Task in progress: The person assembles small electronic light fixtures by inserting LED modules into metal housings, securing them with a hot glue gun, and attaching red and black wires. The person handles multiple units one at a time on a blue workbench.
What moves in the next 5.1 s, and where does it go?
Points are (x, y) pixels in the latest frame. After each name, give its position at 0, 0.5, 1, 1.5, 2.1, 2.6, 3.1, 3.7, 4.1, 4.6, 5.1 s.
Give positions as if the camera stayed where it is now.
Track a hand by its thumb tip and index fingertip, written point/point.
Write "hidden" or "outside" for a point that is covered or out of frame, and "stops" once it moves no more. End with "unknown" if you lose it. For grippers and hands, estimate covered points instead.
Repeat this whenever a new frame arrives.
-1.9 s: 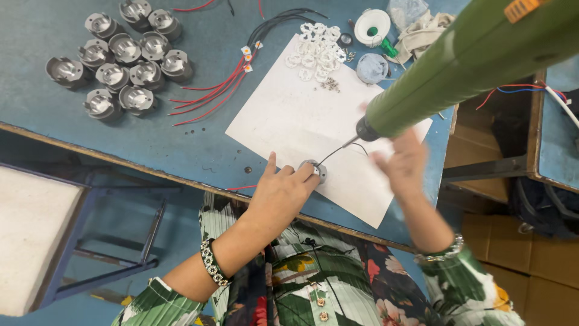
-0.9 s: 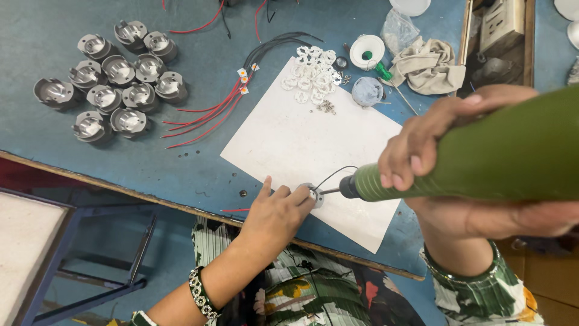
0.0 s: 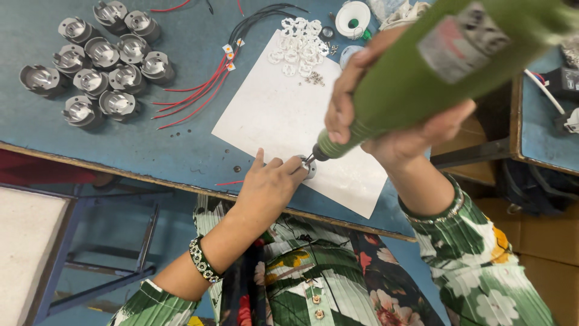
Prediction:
green electric screwdriver: (430, 72) (380, 62) (372, 67) (369, 58) (499, 99) (500, 110) (489, 107) (509, 118) (520, 136) (513, 124) (513, 151)
round metal housing with LED and red and black wires: (304, 168) (305, 170) (306, 171) (303, 171) (298, 168) (310, 172) (308, 170) (305, 167) (303, 173) (313, 177) (305, 186)
left hand: (299, 181)/(303, 172) (292, 181)/(300, 172) (293, 183)/(302, 172) (290, 181)/(299, 173) (283, 169)/(295, 163) (305, 178)/(309, 166) (271, 170)/(280, 156) (271, 175)/(291, 158) (300, 174)/(304, 167) (312, 208)/(307, 171) (304, 179)/(293, 146)
right hand: (474, 108)/(364, 64) (459, 91)/(329, 72) (463, 94)/(322, 85) (483, 83)/(333, 72) (571, 142)/(459, 99) outside/(466, 107) (576, 140)/(469, 93) outside/(484, 100) outside/(495, 114) outside/(504, 102) (557, 135)/(530, 146)

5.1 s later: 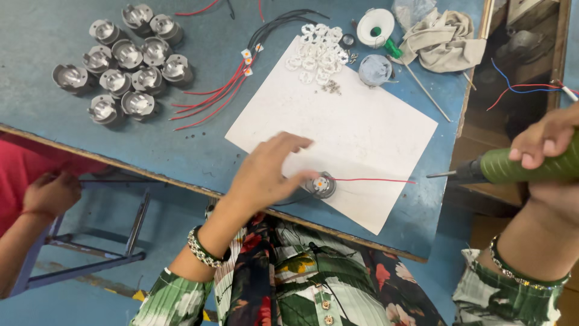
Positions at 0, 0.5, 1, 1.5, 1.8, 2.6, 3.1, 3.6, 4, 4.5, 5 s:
green electric screwdriver: (538, 163) (535, 157) (540, 158) (544, 155) (551, 148) outside (549, 113) (526, 119) (503, 150) (486, 153) (460, 150)
round metal housing with LED and red and black wires: (321, 185) (327, 179) (327, 183) (326, 181) (329, 181) stops
left hand: (320, 177)/(311, 143) (322, 196)/(324, 181) (317, 193)/(319, 187) (318, 197)/(319, 185) (324, 207)/(323, 180) (334, 113)/(338, 109) (335, 127)/(342, 123) (336, 130)/(341, 109) (337, 204)/(334, 149) (335, 189)/(334, 153) (334, 194)/(334, 163)
right hand: outside/(559, 160) outside/(542, 135) outside/(546, 124) outside/(532, 120) outside/(540, 115) outside outside outside/(556, 107) outside/(505, 111) outside/(478, 119) (552, 188)/(439, 141)

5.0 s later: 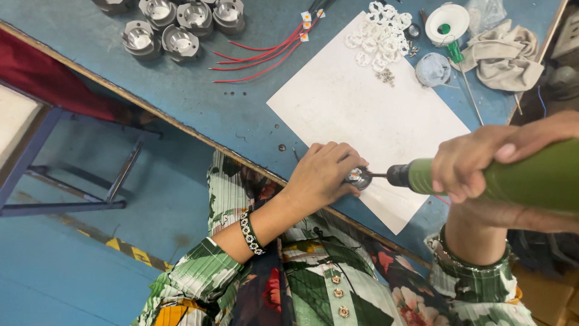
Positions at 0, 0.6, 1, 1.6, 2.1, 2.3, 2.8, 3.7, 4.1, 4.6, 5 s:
green electric screwdriver: (516, 177) (541, 174) outside (520, 130) (499, 95) (498, 104) (499, 131) (501, 140) (502, 154) (498, 151) (491, 165)
round metal housing with LED and red and black wires: (358, 177) (358, 171) (367, 161) (355, 166) (356, 166) (357, 167) (354, 167) (357, 167) stops
left hand: (355, 196)/(364, 165) (350, 179)/(372, 164) (344, 184)/(364, 134) (359, 183)/(358, 150) (357, 184)/(361, 148) (356, 184)/(361, 150) (355, 183)/(361, 151) stops
right hand: outside/(498, 164) outside/(561, 175) outside outside/(517, 96) outside/(477, 96) outside/(474, 98) outside/(487, 102) outside/(493, 115) outside/(507, 119) (578, 188)/(503, 114) (550, 187)/(486, 123)

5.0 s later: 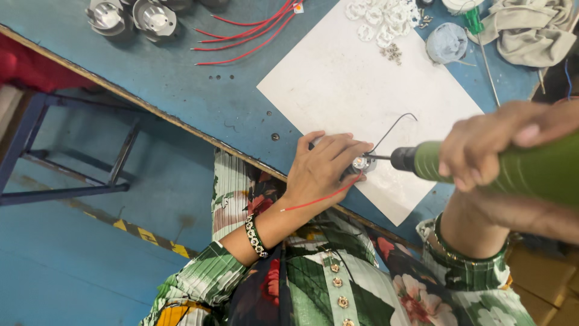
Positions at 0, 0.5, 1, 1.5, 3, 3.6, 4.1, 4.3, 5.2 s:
green electric screwdriver: (516, 168) (537, 165) outside outside stops
left hand: (361, 177)/(369, 144) (361, 179)/(370, 146) (345, 174)/(370, 140) (376, 176)/(356, 153) (369, 184)/(362, 140) (370, 175)/(361, 134) (370, 176)/(360, 137) (369, 175)/(361, 135) (363, 169)/(361, 137)
right hand: outside/(520, 124) outside/(519, 125) outside (382, 187)/(387, 175) (402, 166)/(402, 162) (390, 172)/(391, 169) (381, 172)/(385, 170) (378, 169)/(383, 165) (372, 158)/(377, 161)

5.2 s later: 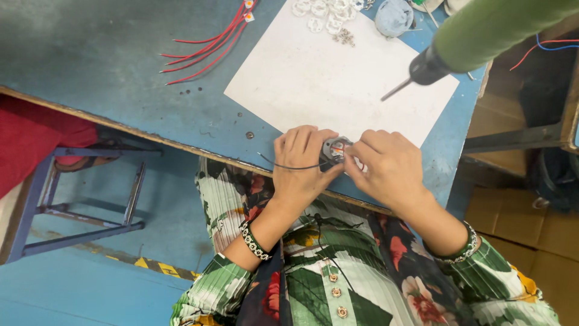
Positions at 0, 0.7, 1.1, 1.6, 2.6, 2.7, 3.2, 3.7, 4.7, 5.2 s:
round metal housing with LED and red and black wires: (337, 151) (335, 154) (341, 156) (344, 160) (351, 164) (343, 163) (344, 162) (340, 161) (335, 160) (341, 159)
left hand: (343, 165)/(332, 135) (312, 153)/(315, 133) (279, 143)/(276, 140) (329, 165)/(331, 156) (332, 168)/(336, 160) (330, 164)/(330, 153) (325, 164)/(326, 161) (333, 143)/(321, 143) (326, 139)/(308, 143) (310, 156)/(309, 155)
right hand: (347, 153)/(353, 155) (331, 193)/(352, 122) (334, 172)/(344, 137) (331, 171)/(348, 133) (327, 178)/(353, 119) (326, 178)/(355, 120) (325, 177)/(356, 115) (325, 177)/(359, 118) (326, 176)/(356, 117) (336, 174)/(348, 133)

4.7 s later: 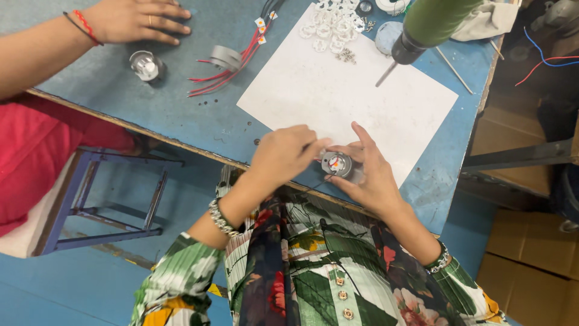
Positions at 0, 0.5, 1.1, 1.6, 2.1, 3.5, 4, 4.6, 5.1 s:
left hand: (327, 143)/(311, 148) (312, 159)/(311, 159) (294, 150)/(289, 150) (292, 151)/(288, 148) (291, 145)/(287, 144) (311, 162)/(310, 154) (328, 184)/(326, 147) (327, 172)/(330, 158) (326, 170)/(331, 160)
right hand: (329, 180)/(355, 124) (337, 178)/(348, 138) (334, 176)/(335, 158) (334, 174)/(336, 155) (333, 173)/(336, 153) (351, 155)/(348, 149) (356, 151)/(361, 151) (367, 159)/(370, 155) (364, 157)/(366, 152)

